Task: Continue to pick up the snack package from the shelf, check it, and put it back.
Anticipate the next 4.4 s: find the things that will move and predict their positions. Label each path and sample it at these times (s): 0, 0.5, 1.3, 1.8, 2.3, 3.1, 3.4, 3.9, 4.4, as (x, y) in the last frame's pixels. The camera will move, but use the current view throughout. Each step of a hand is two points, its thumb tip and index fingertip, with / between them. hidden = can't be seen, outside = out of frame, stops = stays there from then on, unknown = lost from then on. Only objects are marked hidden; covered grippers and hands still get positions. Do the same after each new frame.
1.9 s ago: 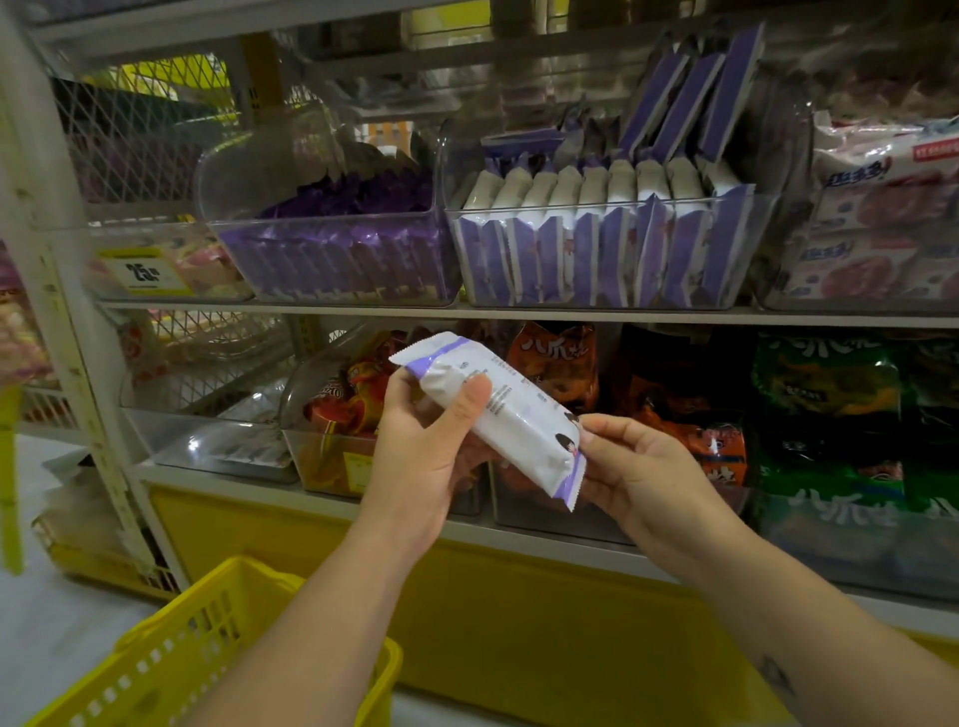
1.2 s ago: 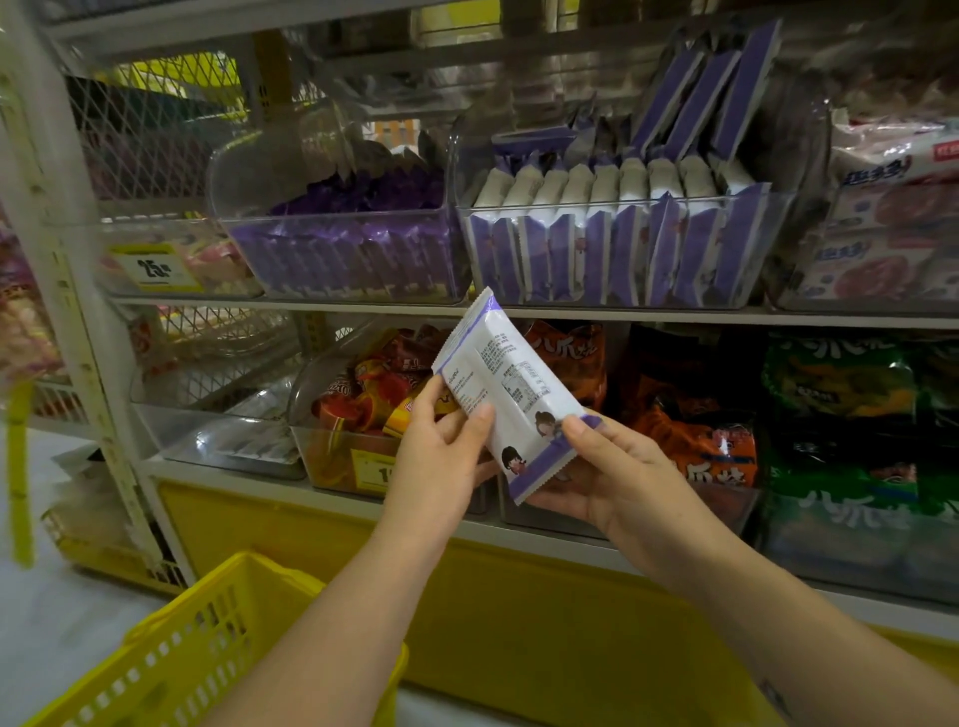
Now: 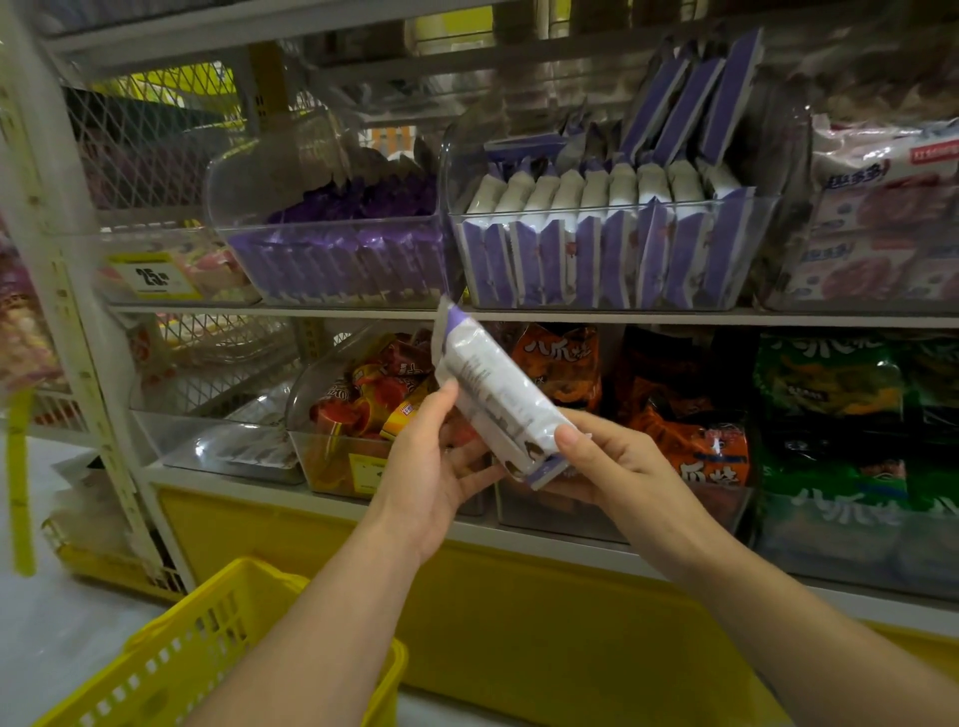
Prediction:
white and purple seaweed roll packet: (501, 397) (503, 203) (618, 15) (605, 13) (572, 76) (539, 140) (526, 152) (529, 141) hidden
white and purple snack packet: (524, 148) (524, 148) (538, 136) (522, 119) (508, 103) (504, 101) (507, 100) (507, 90) (566, 114)
left hand: (463, 384)/(486, 378) (505, 237)/(481, 137) (530, 139)/(556, 102) (538, 125)/(542, 110) (501, 107)/(512, 60) (487, 107)/(508, 70) (485, 111)/(509, 76) (499, 120)/(512, 81) (560, 138)/(586, 112)
right hand: (552, 429)/(513, 407) (526, 280)/(529, 135) (602, 72)/outside (597, 35)/outside (537, 59)/(556, 39) (523, 166)/(530, 99) (534, 156)/(548, 161) (538, 135)/(535, 152) (607, 141)/(606, 148)

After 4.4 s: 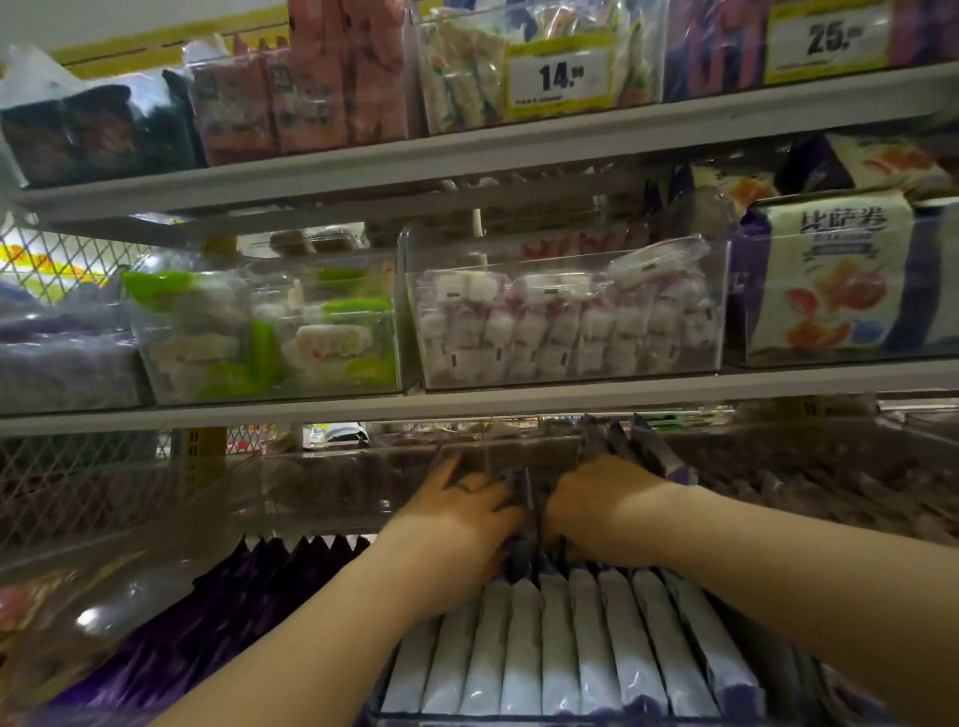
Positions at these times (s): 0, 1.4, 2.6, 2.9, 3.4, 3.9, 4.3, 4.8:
white and purple seaweed roll packet: hidden (611, 605) outside outside outside outside outside outside
white and purple snack packet: (512, 507) hidden (487, 582) stops
left hand: (509, 536)/(532, 500) (499, 582)/(529, 666) outside outside outside outside outside outside
right hand: (559, 535)/(558, 532) (708, 562)/(740, 606) outside outside outside outside outside outside

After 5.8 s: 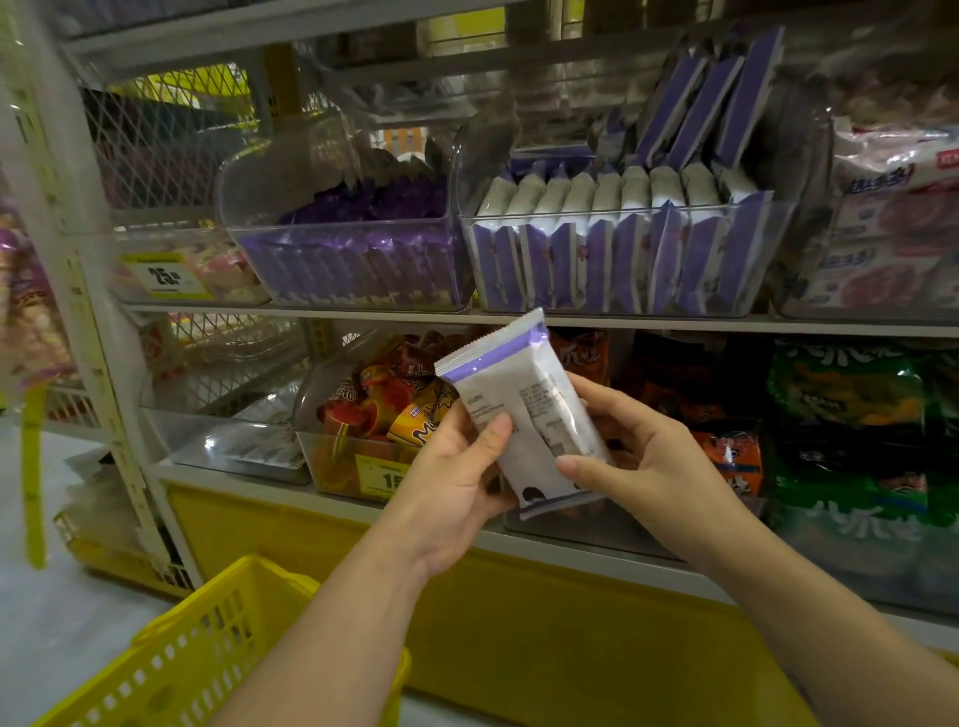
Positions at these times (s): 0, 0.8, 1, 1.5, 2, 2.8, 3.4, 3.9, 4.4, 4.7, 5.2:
white and purple seaweed roll packet: (524, 415) (494, 410) (489, 407) (484, 401) (503, 407) (494, 406) (499, 312) (609, 9) outside outside (611, 44)
left hand: (510, 422)/(517, 385) (457, 391)/(483, 384) (462, 387)/(473, 378) (472, 385)/(462, 373) (507, 413)/(490, 377) (464, 408)/(475, 387) (520, 342)/(447, 249) (650, 59)/outside (556, 114)/(596, 51) (591, 151)/(621, 124) (557, 121)/(568, 91)
right hand: (552, 459)/(556, 372) (588, 420)/(558, 424) (573, 430)/(553, 432) (526, 478)/(530, 470) (556, 435)/(531, 406) (551, 452)/(522, 427) (545, 368)/(586, 192) (598, 132)/outside (643, 32)/outside (635, 46)/outside (603, 66)/(624, 21)

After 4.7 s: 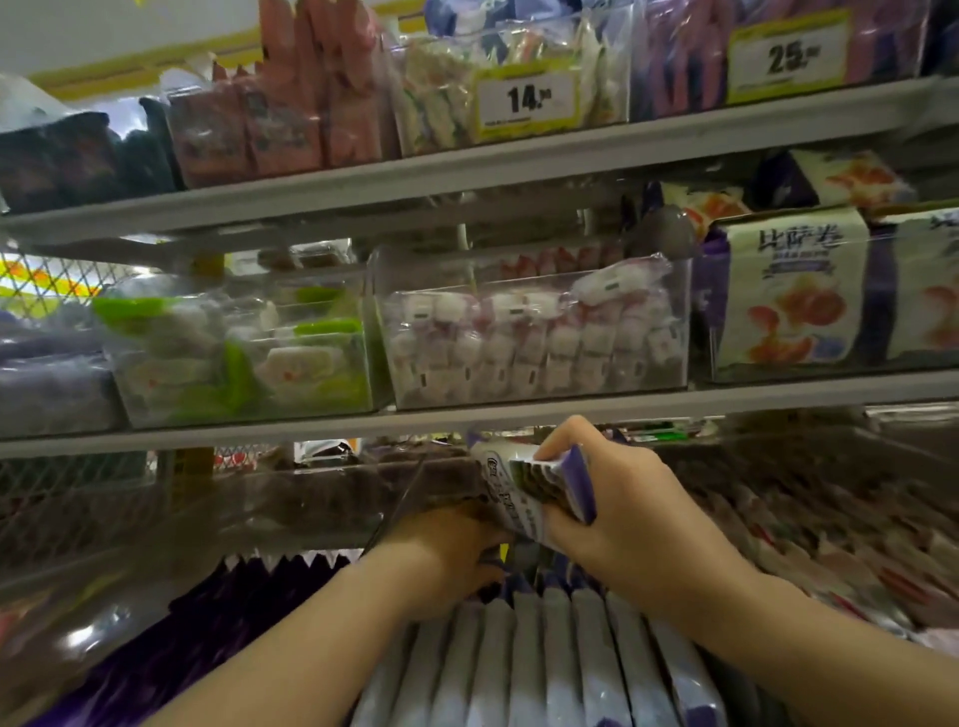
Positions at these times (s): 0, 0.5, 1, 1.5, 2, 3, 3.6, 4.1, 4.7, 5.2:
white and purple seaweed roll packet: (530, 484) (508, 501) (473, 499) (485, 548) (493, 545) hidden hidden hidden hidden hidden
white and purple seaweed roll packet: (578, 488) (578, 488) (578, 488) (578, 488) (586, 521) (557, 512) outside outside outside outside
white and purple snack packet: hidden hidden (438, 482) (432, 484) (444, 487) (470, 511) (451, 563) stops
left hand: (505, 558)/(532, 519) (466, 525)/(475, 487) (415, 504)/(426, 478) (425, 500)/(422, 481) (442, 517)/(447, 486) (432, 556)/(488, 509) outside outside outside outside
right hand: (532, 512)/(532, 461) (504, 507)/(517, 469) (450, 517)/(472, 476) (485, 552)/(483, 523) (508, 489)/(511, 475) (558, 504)/(544, 489) outside outside outside outside

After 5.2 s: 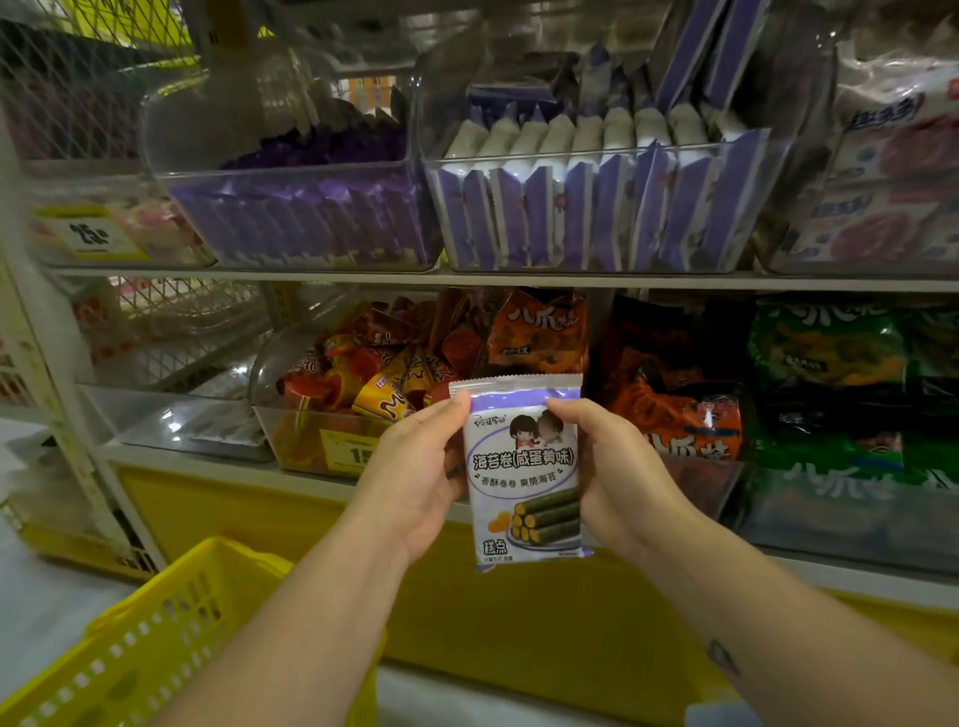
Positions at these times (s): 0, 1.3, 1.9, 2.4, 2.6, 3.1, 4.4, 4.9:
white and purple seaweed roll packet: (523, 472) (537, 438) (526, 409) (532, 411) (532, 432) (496, 396) (469, 376) (459, 393)
left hand: (470, 395)/(505, 406) (496, 430)/(523, 396) (527, 418)/(494, 374) (508, 428)/(540, 398) (496, 414)/(541, 425) (518, 422)/(433, 311) (414, 343)/(457, 345) (481, 427)/(483, 373)
right hand: (538, 404)/(507, 409) (563, 416)/(519, 444) (547, 383)/(500, 399) (534, 451)/(513, 403) (515, 471)/(504, 428) (496, 435)/(514, 408) (566, 375)/(542, 388) (539, 402)/(524, 413)

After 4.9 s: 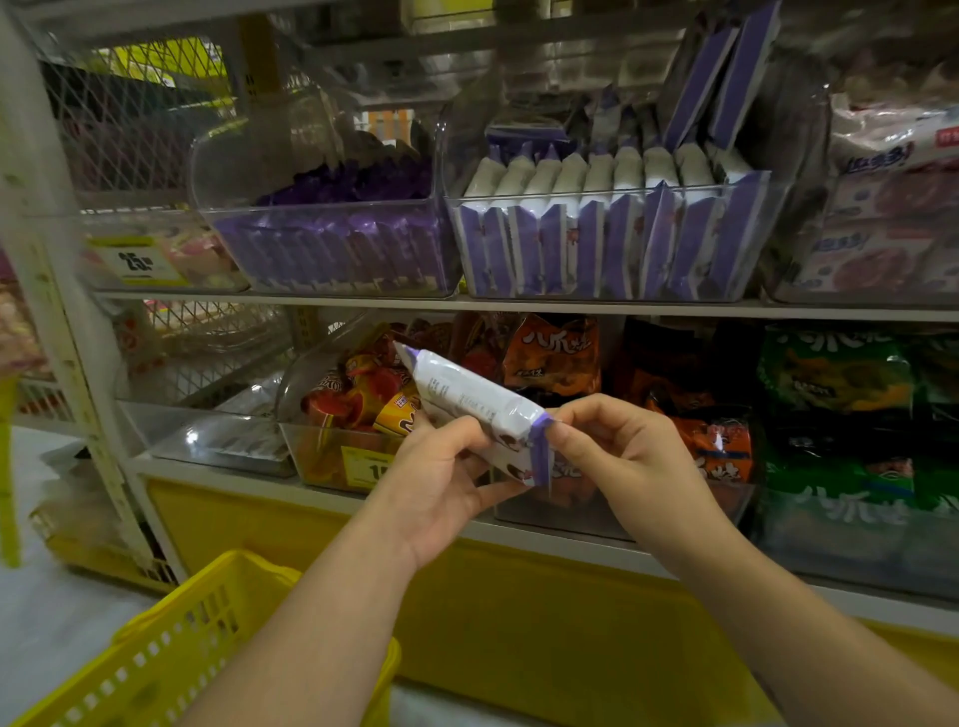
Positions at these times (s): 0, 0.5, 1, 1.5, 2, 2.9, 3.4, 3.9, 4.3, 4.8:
white and purple seaweed roll packet: (477, 414) (479, 407) (504, 370) (574, 159) (643, 25) (600, 73) (533, 91) (525, 74) (527, 95) (529, 87)
white and purple snack packet: (532, 124) (532, 124) (532, 124) hidden hidden (544, 63) (498, 70) (494, 62) (500, 83) (507, 75)
left hand: (498, 446)/(499, 395) (470, 420)/(485, 385) (509, 387)/(470, 340) (578, 170)/(529, 80) (559, 78)/(595, 13) (524, 84)/(541, 71) (471, 57)/(482, 59) (467, 54)/(480, 48) (511, 103)/(511, 83) (514, 109)/(523, 72)
right hand: (554, 424)/(539, 434) (564, 416)/(550, 428) (591, 385)/(571, 392) (551, 280)/(577, 68) (609, 97)/(620, 13) (584, 96)/(588, 55) (525, 91)/(528, 36) (525, 68)/(511, 41) (527, 100)/(515, 58) (519, 114)/(521, 60)

